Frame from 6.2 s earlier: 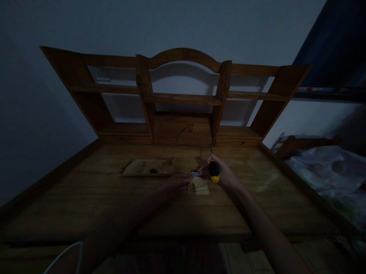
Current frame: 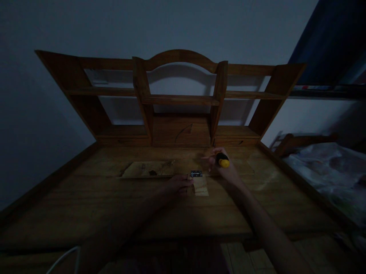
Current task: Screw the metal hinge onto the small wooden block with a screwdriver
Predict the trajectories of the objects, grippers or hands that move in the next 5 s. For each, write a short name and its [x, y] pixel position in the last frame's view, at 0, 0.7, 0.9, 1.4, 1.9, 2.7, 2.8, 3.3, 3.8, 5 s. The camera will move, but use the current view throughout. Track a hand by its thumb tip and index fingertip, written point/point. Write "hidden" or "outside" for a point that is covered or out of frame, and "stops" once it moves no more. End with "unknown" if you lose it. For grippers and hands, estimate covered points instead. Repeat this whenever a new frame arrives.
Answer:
yellow and black screwdriver: [219, 159] [241, 138] [239, 123] [218, 139] [214, 142] stops
right hand: [209, 160]/[214, 155] [231, 138]/[222, 143] [229, 124]/[227, 127] [218, 145]/[216, 141] [214, 147]/[215, 142] [211, 148]/[212, 143] stops

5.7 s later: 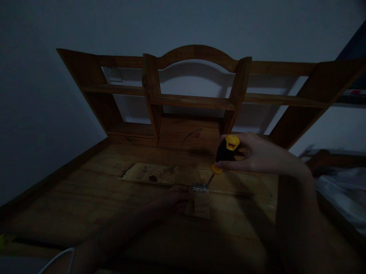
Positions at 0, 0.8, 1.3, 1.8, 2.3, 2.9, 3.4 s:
yellow and black screwdriver: [221, 161] [219, 160] [218, 160] [212, 160] [214, 161] stops
right hand: [219, 166]/[222, 157] [218, 166]/[219, 160] [216, 163]/[220, 157] [212, 161]/[202, 133] [214, 157]/[206, 140] [210, 155]/[202, 143] [211, 152]/[206, 144]

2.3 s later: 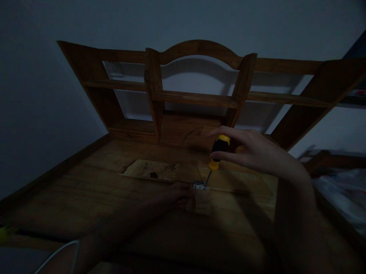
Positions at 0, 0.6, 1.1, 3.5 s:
right hand: [216, 155]/[208, 138] [212, 153]/[204, 140] [213, 150]/[208, 142] [213, 148]/[203, 134]

